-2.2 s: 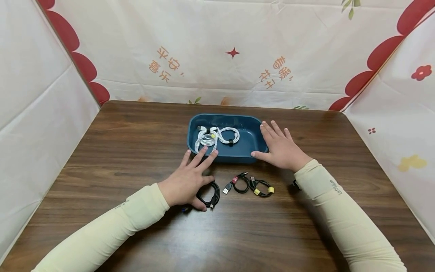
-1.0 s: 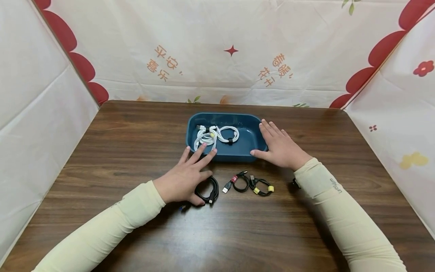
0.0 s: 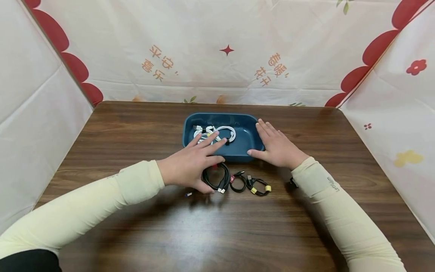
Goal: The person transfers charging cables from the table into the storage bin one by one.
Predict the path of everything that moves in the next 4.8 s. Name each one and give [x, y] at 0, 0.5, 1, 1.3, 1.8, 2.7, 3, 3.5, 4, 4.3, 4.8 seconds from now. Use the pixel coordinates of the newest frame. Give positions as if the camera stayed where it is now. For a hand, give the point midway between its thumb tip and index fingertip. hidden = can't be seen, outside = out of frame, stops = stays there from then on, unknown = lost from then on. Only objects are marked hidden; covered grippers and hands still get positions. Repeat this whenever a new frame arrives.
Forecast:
large black coiled cable with red tie: [216, 177] [222, 161] [234, 142] [239, 135] [238, 143] [233, 146] [230, 144] stops
left hand: [226, 176] [233, 161] [244, 142] [248, 136] [247, 143] [241, 145] [248, 138] [248, 174] [247, 184] [245, 184] [242, 185]

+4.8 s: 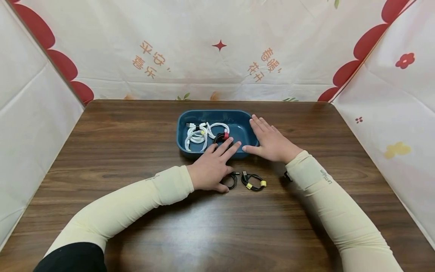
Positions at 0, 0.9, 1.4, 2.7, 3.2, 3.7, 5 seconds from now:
small black coiled cable with red tie: [230, 181] [227, 180] [226, 177] [239, 128] [240, 129] [238, 130] [236, 131]
left hand: [237, 182] [232, 182] [233, 179] [247, 129] [247, 130] [247, 128] [258, 174]

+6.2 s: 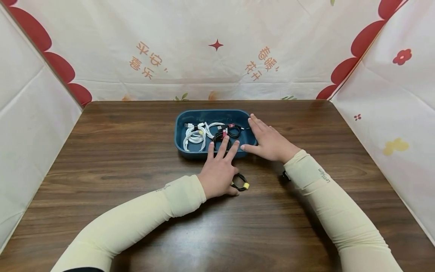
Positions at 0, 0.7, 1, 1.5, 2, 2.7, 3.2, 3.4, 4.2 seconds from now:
black coiled cable with yellow ties: [239, 182] [237, 184] [237, 183] [235, 184] [235, 183] [229, 158] [239, 142] stops
left hand: [246, 183] [244, 184] [243, 184] [240, 184] [241, 183] [234, 160] [241, 142] [244, 137] [246, 139]

